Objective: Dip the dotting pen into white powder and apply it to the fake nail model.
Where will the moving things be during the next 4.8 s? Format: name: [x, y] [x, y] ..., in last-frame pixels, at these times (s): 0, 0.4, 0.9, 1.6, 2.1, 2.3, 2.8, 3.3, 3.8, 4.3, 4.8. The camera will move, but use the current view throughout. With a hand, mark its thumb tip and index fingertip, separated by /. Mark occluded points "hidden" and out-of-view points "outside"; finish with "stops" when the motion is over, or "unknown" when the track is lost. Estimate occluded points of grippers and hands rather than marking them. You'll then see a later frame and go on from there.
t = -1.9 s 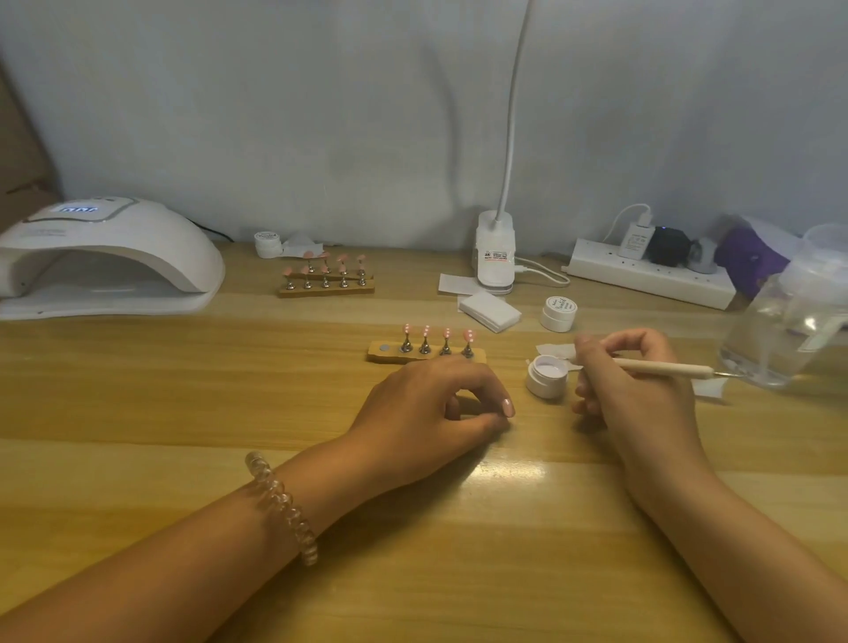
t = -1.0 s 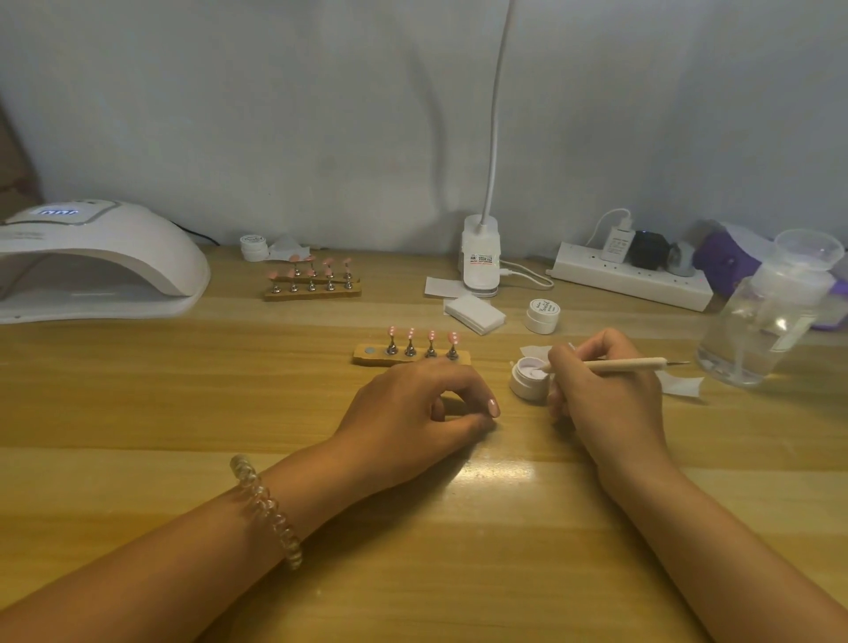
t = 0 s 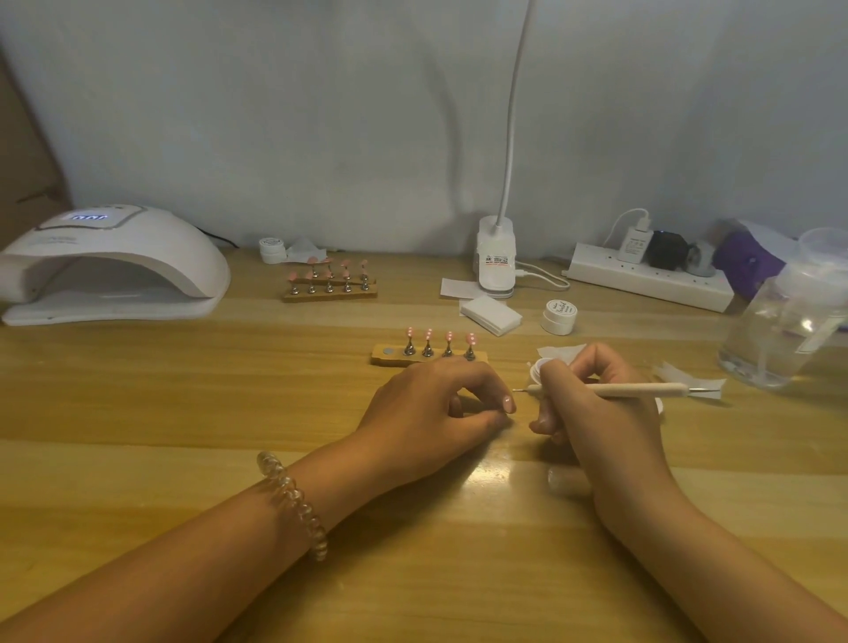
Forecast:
cream dotting pen: [612, 390] [617, 381] [621, 386] [612, 390] [607, 390] [613, 390] [610, 390] [649, 384] [633, 374] stops
right hand: [537, 368]/[561, 387] [538, 364]/[554, 376] [542, 372]/[573, 388] [535, 377]/[560, 393] [533, 379]/[558, 395] [537, 378]/[562, 395] [535, 378]/[557, 396] [574, 357]/[590, 372] [567, 343]/[589, 369] [569, 358]/[595, 376] [564, 359]/[586, 373]

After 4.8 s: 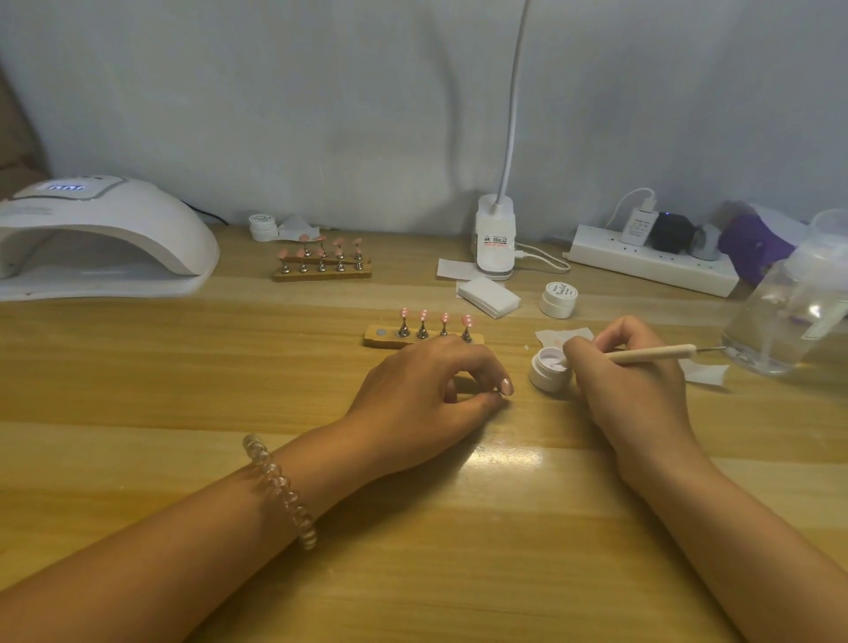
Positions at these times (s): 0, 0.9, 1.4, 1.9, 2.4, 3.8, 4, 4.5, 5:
cream dotting pen: [636, 355] [616, 381] [612, 381] [608, 381] [616, 380] [637, 360] [637, 359] [655, 360] [611, 380]
right hand: [564, 342]/[586, 357] [537, 362]/[566, 380] [530, 366]/[557, 382] [527, 365]/[551, 382] [536, 359]/[564, 381] [567, 340]/[587, 358] [569, 339]/[589, 356] [583, 326]/[604, 352] [533, 364]/[559, 383]

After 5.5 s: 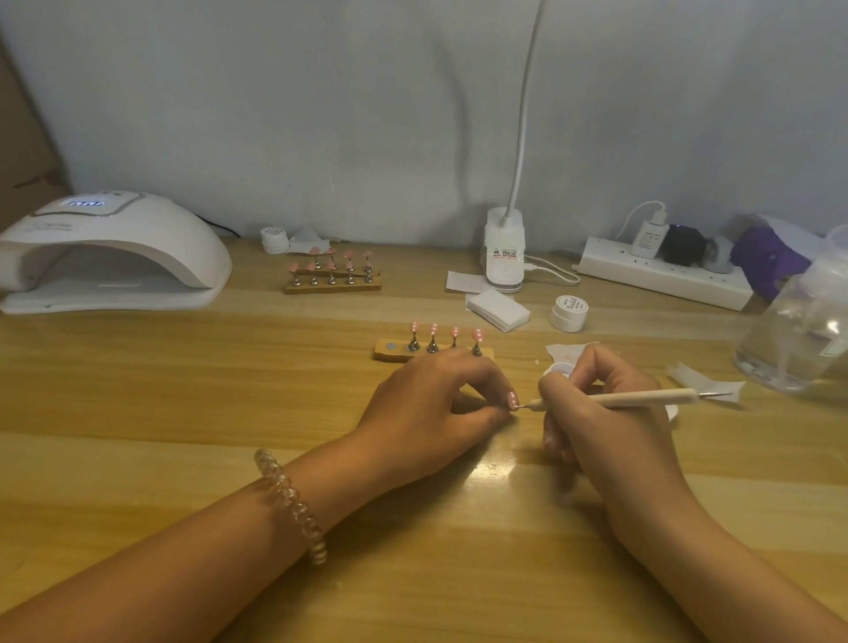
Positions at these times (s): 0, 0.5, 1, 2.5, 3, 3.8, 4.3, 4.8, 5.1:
cream dotting pen: [623, 399] [626, 400] [672, 383] [640, 377] [626, 398] [657, 396] [651, 397] [662, 386] [742, 361]
pink fake nail on a metal peg: [513, 400] [513, 401] [512, 401] [500, 380] [505, 388] [439, 312] [391, 327] stops
left hand: [512, 414]/[519, 407] [512, 413]/[519, 408] [504, 411]/[519, 407] [494, 387]/[504, 393] [500, 398]/[507, 399] [446, 329]/[448, 312] [396, 338]/[394, 331] [398, 338]/[395, 336] [392, 330]/[374, 310]
right hand: [541, 384]/[568, 403] [546, 377]/[575, 399] [603, 339]/[621, 369] [577, 360]/[598, 378] [545, 360]/[567, 385] [594, 321]/[611, 355] [581, 328]/[598, 358] [618, 315]/[598, 335] [670, 332]/[681, 339]

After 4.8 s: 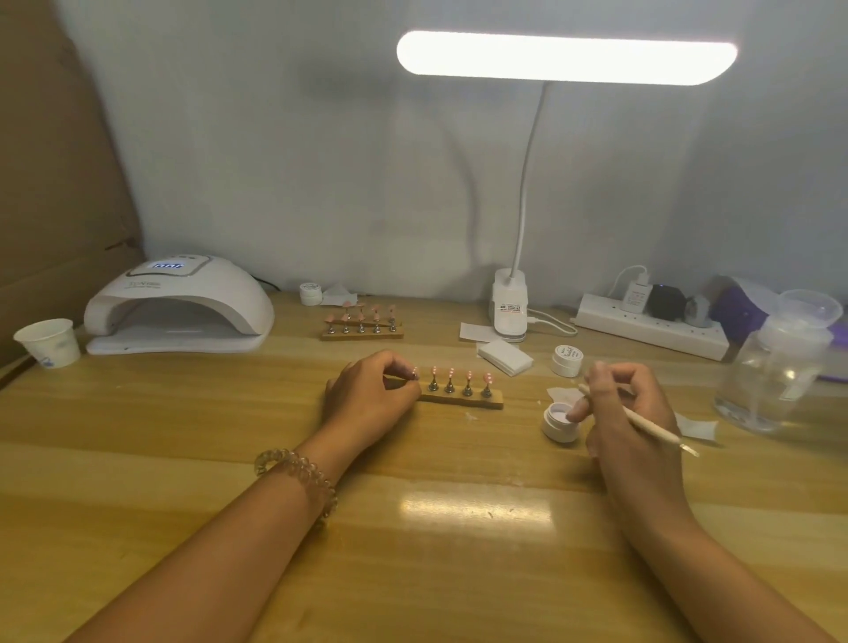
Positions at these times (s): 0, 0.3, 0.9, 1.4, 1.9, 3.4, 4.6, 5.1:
cream dotting pen: [639, 420] [703, 401] [641, 441] [624, 421] [615, 431] [630, 433] [633, 433] [622, 436]
white jar lid with lettering: [647, 443] [647, 443] [628, 434] [594, 410] [589, 414] [589, 419] [588, 412] [580, 412]
left hand: [420, 380]/[418, 378] [416, 373]/[402, 355] [593, 436]/[562, 413] [581, 442]/[566, 409] [585, 442]/[574, 411] [584, 444]/[577, 416] [586, 434]/[571, 410] [590, 437]/[570, 411]
right hand: [600, 362]/[586, 378] [645, 377]/[655, 382] [596, 438]/[620, 403] [576, 435]/[593, 389] [572, 428]/[571, 399] [577, 423]/[574, 402] [574, 422]/[575, 411] [576, 412]/[597, 430]

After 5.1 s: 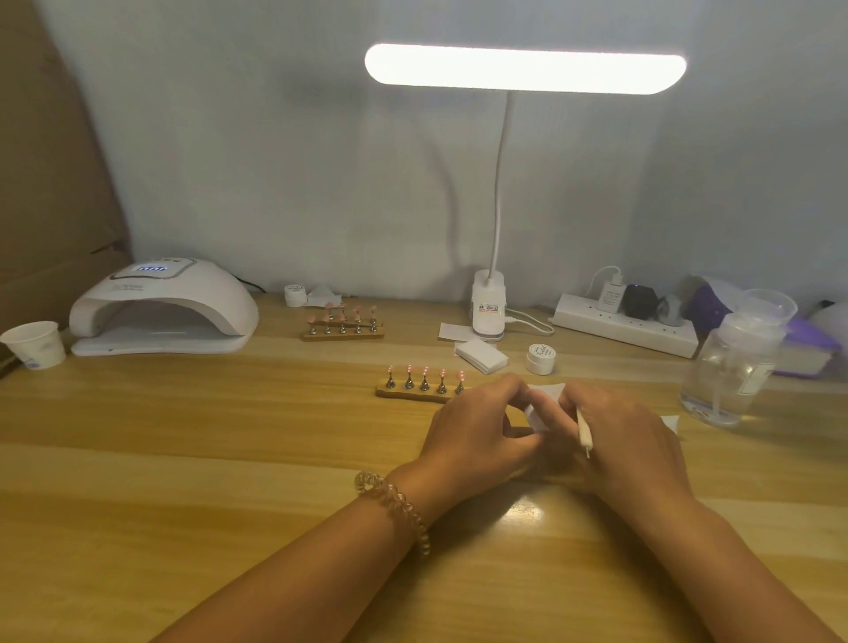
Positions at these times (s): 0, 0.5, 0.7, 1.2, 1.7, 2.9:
cream dotting pen: [583, 430] [574, 430] [614, 414] [574, 433] [559, 439] [556, 437]
small white powder jar: [537, 415] [524, 406] [519, 405] stops
white jar lid with lettering: [545, 407] [529, 395] [523, 394] stops
pink fake nail on a metal peg: [391, 373] [391, 373] [391, 373] [391, 373] hidden [460, 376]
wooden holder with dotted pink fake nails: [425, 391] [425, 391] [425, 391] [425, 391] [425, 391] [513, 408]
left hand: [554, 431]/[536, 407] [541, 415]/[527, 392] [531, 406]/[515, 375] [524, 402]/[507, 356] [458, 367]/[440, 324] [484, 405]/[494, 374]
right hand: [539, 407]/[562, 425] [530, 398]/[523, 385] [574, 364]/[590, 370] [557, 426]/[544, 417] [563, 425]/[537, 385] [551, 428]/[557, 406]

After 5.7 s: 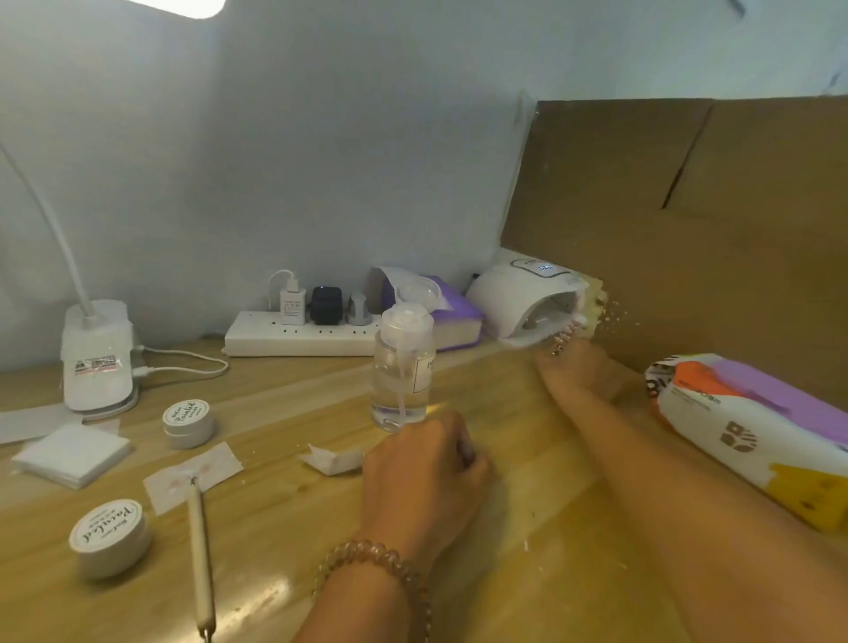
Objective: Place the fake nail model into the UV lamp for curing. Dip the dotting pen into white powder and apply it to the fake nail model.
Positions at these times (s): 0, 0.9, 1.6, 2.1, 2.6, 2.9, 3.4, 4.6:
left hand: [483, 443]/[460, 450] [486, 440]/[465, 448] [484, 438]/[454, 439] [478, 418]/[456, 449] [470, 556]/[442, 565] outside outside outside
right hand: [545, 350]/[565, 356] [572, 317]/[575, 317] unknown

